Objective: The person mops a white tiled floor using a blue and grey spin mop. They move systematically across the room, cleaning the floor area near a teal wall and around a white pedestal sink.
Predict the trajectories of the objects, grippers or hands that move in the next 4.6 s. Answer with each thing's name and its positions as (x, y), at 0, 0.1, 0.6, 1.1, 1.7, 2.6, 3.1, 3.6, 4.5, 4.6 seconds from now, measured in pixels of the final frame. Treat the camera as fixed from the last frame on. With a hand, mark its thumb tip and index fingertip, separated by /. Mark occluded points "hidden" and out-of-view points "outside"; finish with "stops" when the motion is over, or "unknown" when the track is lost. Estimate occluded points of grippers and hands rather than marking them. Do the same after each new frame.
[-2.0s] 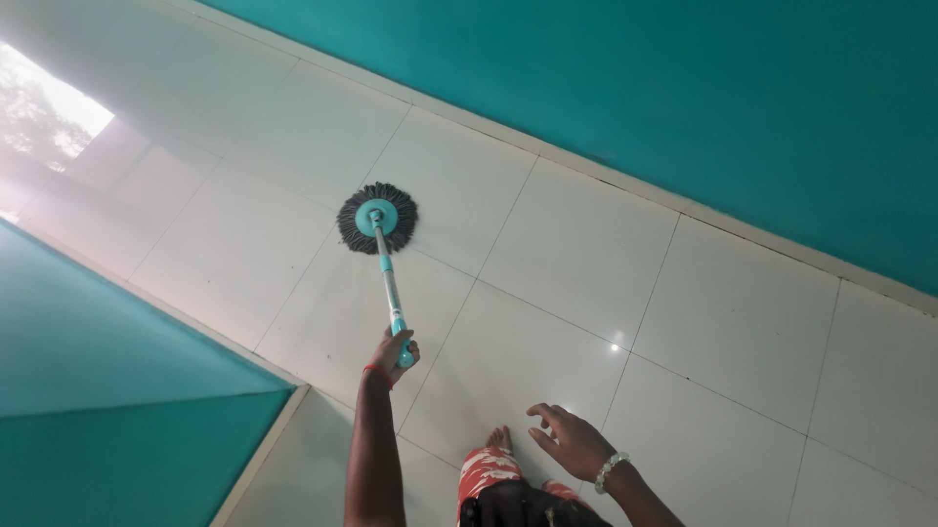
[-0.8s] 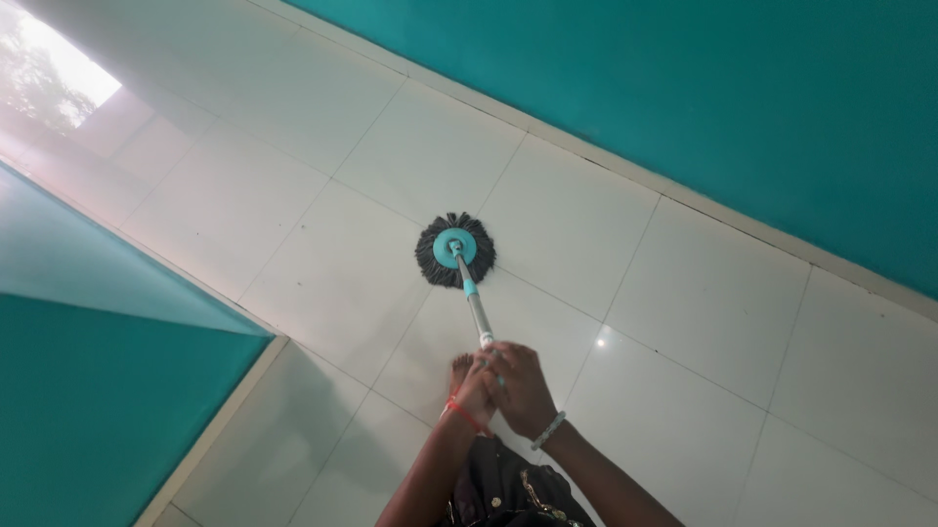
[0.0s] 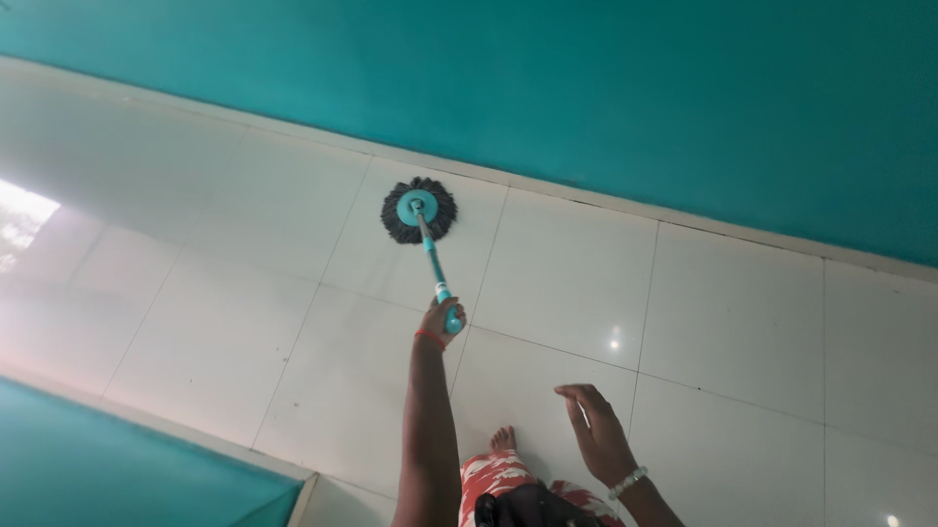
blue and grey spin mop: (428, 243) (425, 245) (435, 254) (470, 305) (471, 261) (494, 245) (512, 296) (512, 265) (509, 278) (499, 295)
left hand: (458, 298)/(449, 293) (451, 300)/(444, 295) (454, 320)/(444, 311) (475, 398)/(469, 374) (472, 339)/(467, 327) (503, 321)/(492, 308) (507, 385)/(500, 368) (505, 343)/(500, 331) (504, 355)/(502, 356) (500, 373)/(499, 375)
right hand: (568, 402)/(559, 393) (573, 410)/(563, 405) (535, 414)/(529, 410) (483, 401)/(479, 378) (546, 351)/(534, 334) (554, 346)/(544, 336) (564, 342)/(551, 327) (579, 346)/(562, 335) (629, 367)/(605, 365) (618, 373)/(596, 373)

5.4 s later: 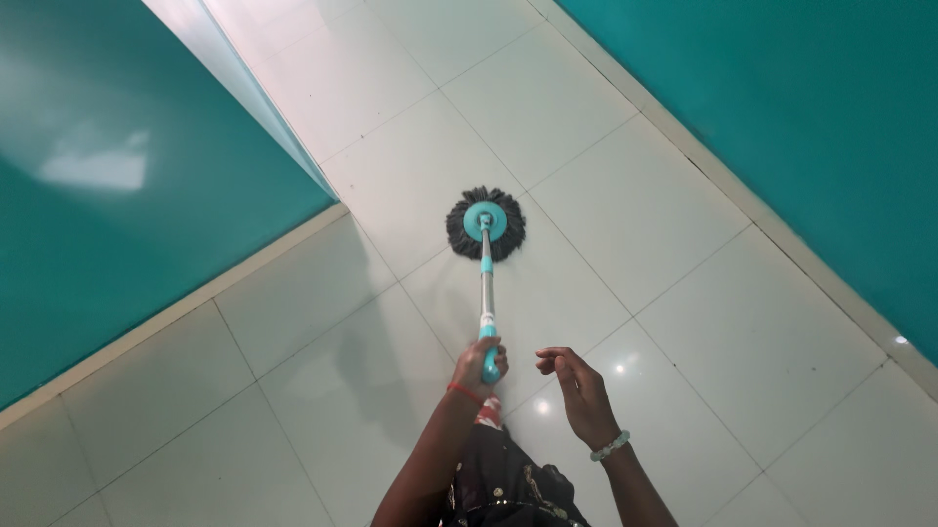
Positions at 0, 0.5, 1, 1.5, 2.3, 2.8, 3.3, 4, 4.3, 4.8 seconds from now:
blue and grey spin mop: (487, 265) (442, 236) (442, 196) (453, 178) (490, 228) (522, 232) (563, 236) (532, 216) (516, 206) (514, 206)
left hand: (495, 338)/(494, 340) (469, 297)/(468, 299) (472, 242)/(472, 244) (481, 235)/(475, 236) (505, 302)/(502, 298) (524, 311)/(535, 321) (539, 304)/(555, 319) (458, 306)/(478, 308) (416, 333)/(440, 330) (393, 324)/(418, 322)
right hand: (557, 356)/(538, 357) (504, 372)/(489, 370) (546, 320)/(530, 322) (603, 284)/(584, 290) (499, 302)/(496, 296) (525, 323)/(529, 315) (581, 331)/(574, 335) (545, 290)/(539, 293) (526, 285)/(521, 288) (522, 286)/(522, 276)

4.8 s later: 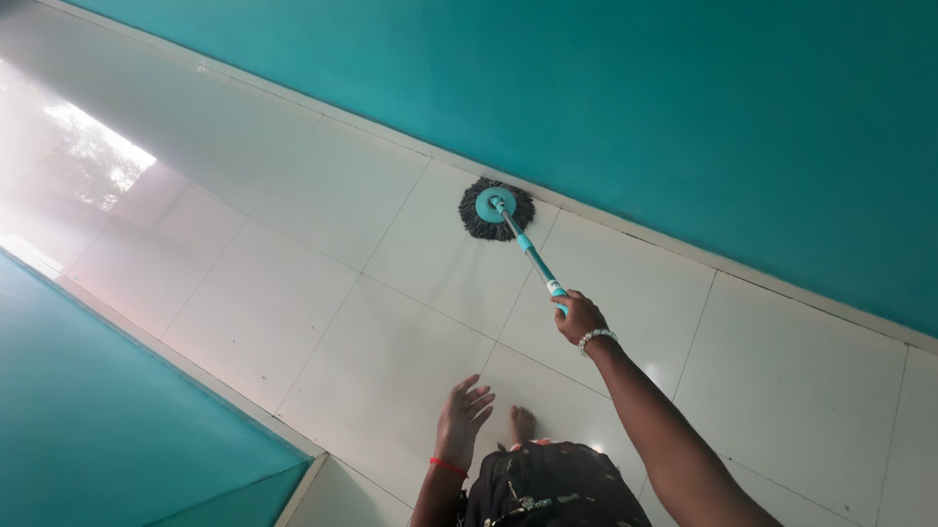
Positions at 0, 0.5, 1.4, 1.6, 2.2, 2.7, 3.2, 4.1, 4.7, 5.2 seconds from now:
blue and grey spin mop: (523, 242) (536, 252) (577, 290) (574, 300) (529, 330) (481, 329) (535, 312) (626, 272) (665, 256) (689, 283)
left hand: (457, 387)/(476, 378) (444, 378)/(463, 371) (410, 350)/(430, 350) (411, 358)/(432, 357) (407, 369)/(421, 373) (459, 405)/(472, 358) (527, 388)/(539, 353) (553, 382)/(550, 350) (591, 357)/(582, 330) (615, 367)/(606, 351)
right hand: (558, 310)/(553, 301) (586, 330)/(584, 312) (588, 384)/(595, 366) (578, 394)/(586, 378) (496, 417)/(513, 396) (436, 382)/(445, 376) (517, 372)/(516, 369) (601, 356)/(603, 345) (649, 341)/(650, 326) (700, 375)/(697, 356)

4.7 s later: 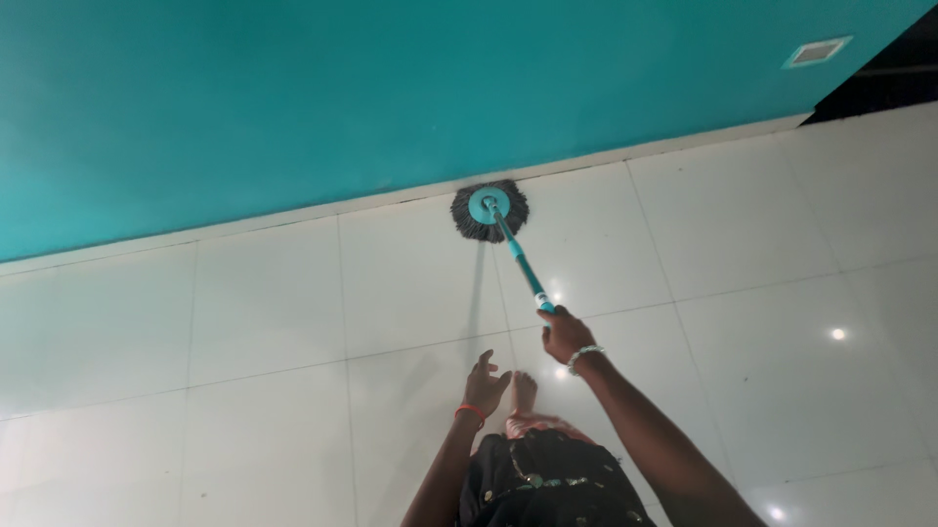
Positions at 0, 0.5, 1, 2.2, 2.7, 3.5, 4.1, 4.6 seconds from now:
blue and grey spin mop: (514, 247) (550, 256) (581, 330) (612, 198) (619, 179) (643, 311) (691, 225) (721, 149)
left hand: (510, 376)/(490, 352) (533, 375)/(520, 360) (562, 421)/(549, 378) (539, 340)/(532, 314) (527, 356)/(520, 340) (541, 406)/(539, 387) (567, 376)/(560, 361) (582, 356)/(573, 338)
right hand: (546, 333)/(540, 317) (605, 332)/(595, 314) (612, 422)/(619, 402) (576, 283)/(585, 289) (635, 256)/(628, 243) (592, 384)/(597, 370) (643, 302)/(648, 306) (691, 214)/(690, 214)

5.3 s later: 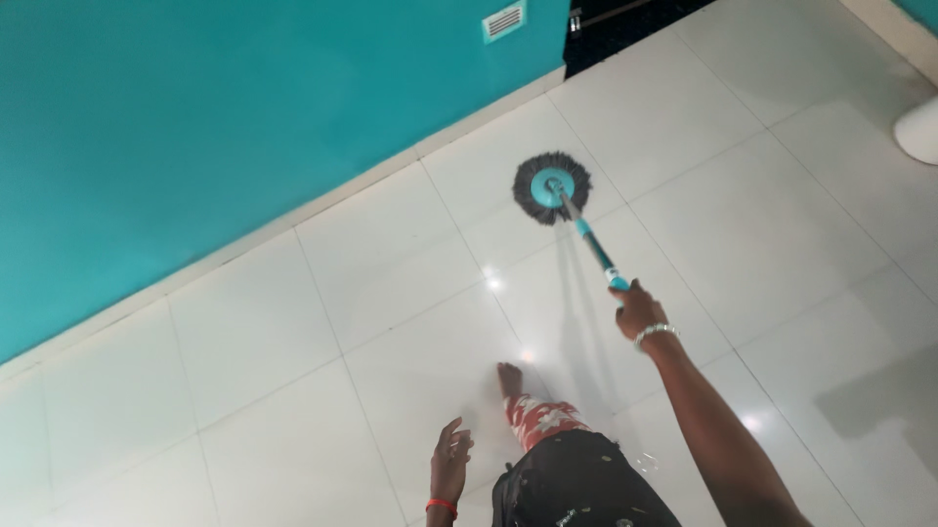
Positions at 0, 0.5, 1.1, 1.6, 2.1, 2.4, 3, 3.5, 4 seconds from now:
blue and grey spin mop: (582, 227) (567, 300) (619, 176) (633, 142) (708, 220) (745, 274) (739, 195) (713, 108) (732, 120)
left hand: (465, 435)/(459, 421) (574, 407)/(549, 355) (595, 359)/(574, 335) (602, 357)/(583, 340) (658, 360)/(638, 334) (726, 377)/(695, 332) (722, 331)/(694, 294) (726, 310)/(697, 291) (734, 317)/(705, 301)
right hand: (622, 311)/(609, 288) (538, 406)/(540, 413) (624, 252)/(626, 256) (683, 207)/(673, 194) (758, 297)/(748, 280) (740, 355)/(740, 350) (732, 295)/(744, 295) (739, 186)/(733, 184) (805, 186)/(781, 166)

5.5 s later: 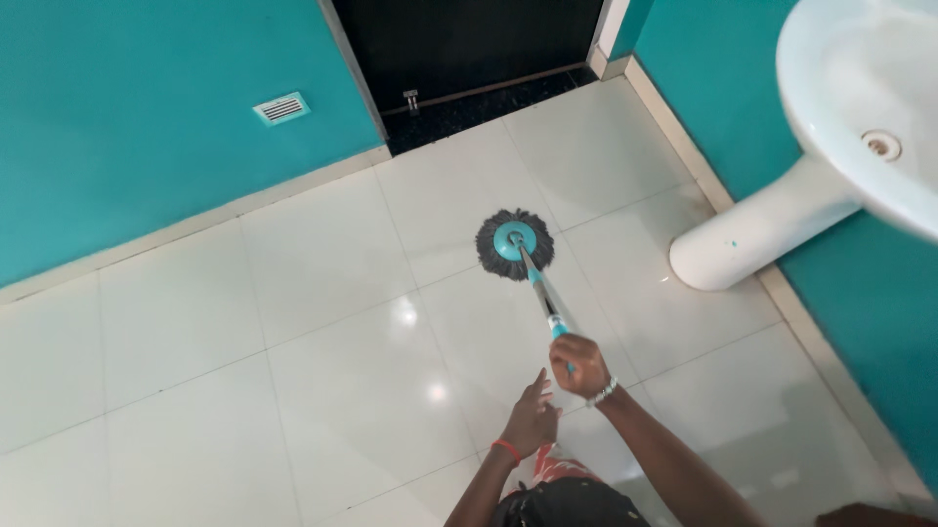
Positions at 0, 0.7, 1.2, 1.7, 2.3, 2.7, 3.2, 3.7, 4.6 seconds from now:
blue and grey spin mop: (533, 274) (562, 206) (572, 261) (568, 351) (546, 497) outside (553, 389) (570, 276) (617, 400)
left hand: (559, 411)/(542, 367) (573, 419)/(557, 394) (535, 473)/(523, 444) outside outside outside outside/(509, 491) (488, 511)/(472, 481) outside
right hand: (559, 354)/(559, 360) (602, 274)/(596, 253) (611, 334)/(610, 311) (581, 439)/(579, 413) outside outside (558, 497)/(559, 500) (604, 359)/(596, 332) (661, 508)/(655, 470)

